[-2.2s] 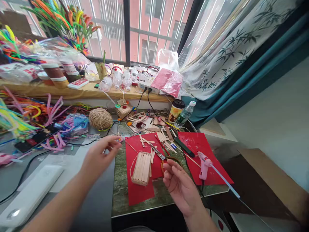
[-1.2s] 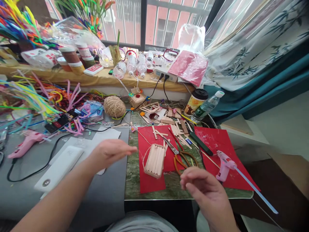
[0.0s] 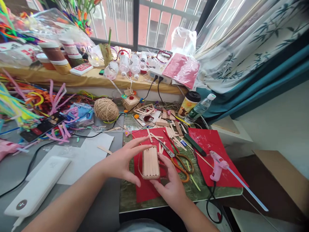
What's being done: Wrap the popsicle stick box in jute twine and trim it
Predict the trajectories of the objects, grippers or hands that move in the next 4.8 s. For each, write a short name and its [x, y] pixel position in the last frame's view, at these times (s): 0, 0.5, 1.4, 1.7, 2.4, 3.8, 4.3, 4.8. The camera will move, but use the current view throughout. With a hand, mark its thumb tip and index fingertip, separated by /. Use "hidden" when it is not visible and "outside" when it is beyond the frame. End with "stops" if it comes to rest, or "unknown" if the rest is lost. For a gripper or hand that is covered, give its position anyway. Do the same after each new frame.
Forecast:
twine-wrapped popsicle stick box: [151, 163] [150, 159] [148, 161] [147, 160] [147, 160] [143, 173] [142, 173] [143, 170]
left hand: [139, 187]/[150, 146] [117, 127]/[116, 132] [130, 141]/[128, 141] [126, 135]/[123, 137] [122, 132]/[119, 134] [142, 158]/[147, 158] [143, 158]/[146, 158] [146, 155]/[147, 156]
right hand: [152, 180]/[159, 157] [157, 178]/[158, 163] [163, 174]/[161, 168] [164, 174]/[162, 171] [164, 174]/[162, 172] [148, 172]/[152, 156] [154, 167]/[154, 159] [167, 170]/[167, 169]

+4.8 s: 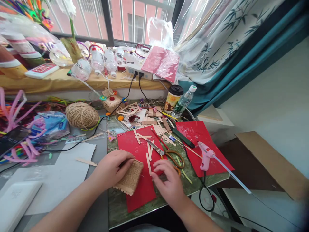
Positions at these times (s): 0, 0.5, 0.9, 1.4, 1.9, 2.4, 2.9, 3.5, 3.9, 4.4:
twine-wrapped popsicle stick box: [130, 177] [130, 177] [131, 178] [130, 176] [129, 173] [130, 171] [132, 169] [131, 170] [131, 170] [125, 173]
orange-handled scissors: [168, 156] [166, 159] [180, 160] [175, 170] [165, 183] [160, 180] [158, 180] [158, 175] [157, 175] [164, 173]
left hand: [131, 160]/[133, 161] [130, 160]/[133, 161] [133, 161]/[136, 161] [126, 191]/[140, 160] [130, 181]/[131, 180] [132, 181]/[132, 183] [132, 178]/[134, 182] [132, 177]/[134, 183] [131, 178]/[134, 184] [126, 162]/[128, 163]
right hand: [155, 172]/[154, 171] [173, 165]/[170, 154] [180, 165]/[180, 159] [175, 178]/[176, 170] [169, 204]/[170, 181] [162, 187]/[165, 176] [163, 180]/[164, 175] [160, 176]/[165, 173] [160, 175]/[164, 173] [164, 174]/[168, 171]

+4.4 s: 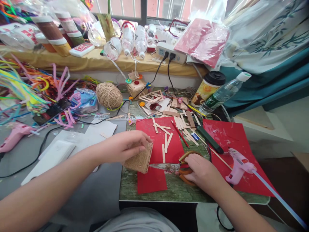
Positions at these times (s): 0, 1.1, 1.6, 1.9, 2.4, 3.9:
twine-wrapped popsicle stick box: [140, 157] [144, 154] [139, 152] [149, 161] [144, 159] [144, 160]
orange-handled scissors: [179, 169] [199, 157] stops
pink hot glue gun with long glue stick: [240, 164] [240, 164] [240, 164] [242, 163] [263, 181] [178, 188]
left hand: [143, 147]/[144, 149] [150, 169]/[155, 143] [140, 164]/[150, 138] [150, 171]/[157, 137] [144, 173]/[156, 146] [141, 176]/[155, 146]
right hand: [179, 170]/[184, 168] [162, 181]/[159, 174] [233, 195]/[235, 201] [236, 167]/[240, 163] [244, 180]/[238, 175] [171, 190]/[171, 195]

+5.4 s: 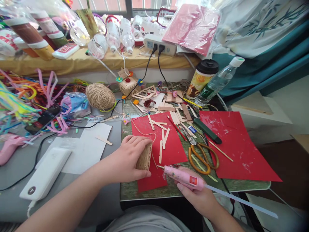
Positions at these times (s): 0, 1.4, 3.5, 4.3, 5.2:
pink hot glue gun with long glue stick: [185, 177] [193, 176] outside [259, 153] [254, 152]
left hand: [150, 173]/[154, 144] [126, 125]/[126, 131] outside [121, 135]/[122, 137] [123, 135]/[118, 141]
right hand: [179, 182]/[172, 177] [181, 182]/[175, 175] outside/[151, 223] [249, 159]/[252, 164] [245, 161]/[248, 155]

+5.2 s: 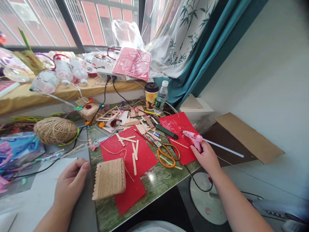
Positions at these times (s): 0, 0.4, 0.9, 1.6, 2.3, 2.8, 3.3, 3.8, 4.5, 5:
twine-wrapped popsicle stick box: [110, 179] [110, 179] [110, 179] [110, 179] [110, 179] [110, 179] [110, 179] [112, 180] [105, 186] [105, 186]
pink hot glue gun with long glue stick: [194, 139] [196, 139] [196, 137] [195, 135] [187, 136] stops
left hand: [90, 163]/[86, 171] [90, 161]/[77, 175] [89, 162]/[75, 176] [90, 163]/[75, 177] [93, 163]/[78, 176] [72, 166]/[77, 178] outside/[150, 207] [115, 174]/[119, 174] [106, 168]/[111, 163] [141, 200]/[147, 201]
right hand: [193, 146]/[195, 142] [202, 150]/[206, 150] unknown

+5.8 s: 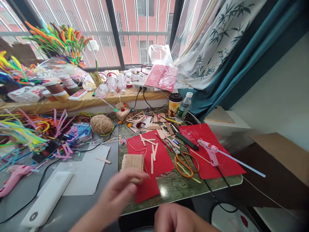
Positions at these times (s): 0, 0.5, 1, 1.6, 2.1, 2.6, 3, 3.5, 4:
twine-wrapped popsicle stick box: [132, 165] [132, 165] [133, 166] [140, 171] [140, 178] [139, 177] [138, 178] [137, 169] [135, 170]
left hand: [137, 185]/[145, 178] [124, 163]/[124, 156] [133, 183]/[124, 146] [134, 168]/[137, 152] [132, 168]/[139, 165] [135, 170]/[139, 166] [134, 168]/[138, 168] [123, 175]/[132, 158] [138, 175]/[129, 150]
right hand: [166, 231]/outside [149, 181]/[151, 156] [139, 186]/[149, 150] [143, 169]/[145, 152] [146, 167]/[142, 163] [145, 168]/[140, 165] [142, 169]/[139, 165] [136, 182]/[139, 163] [149, 160]/[141, 157]

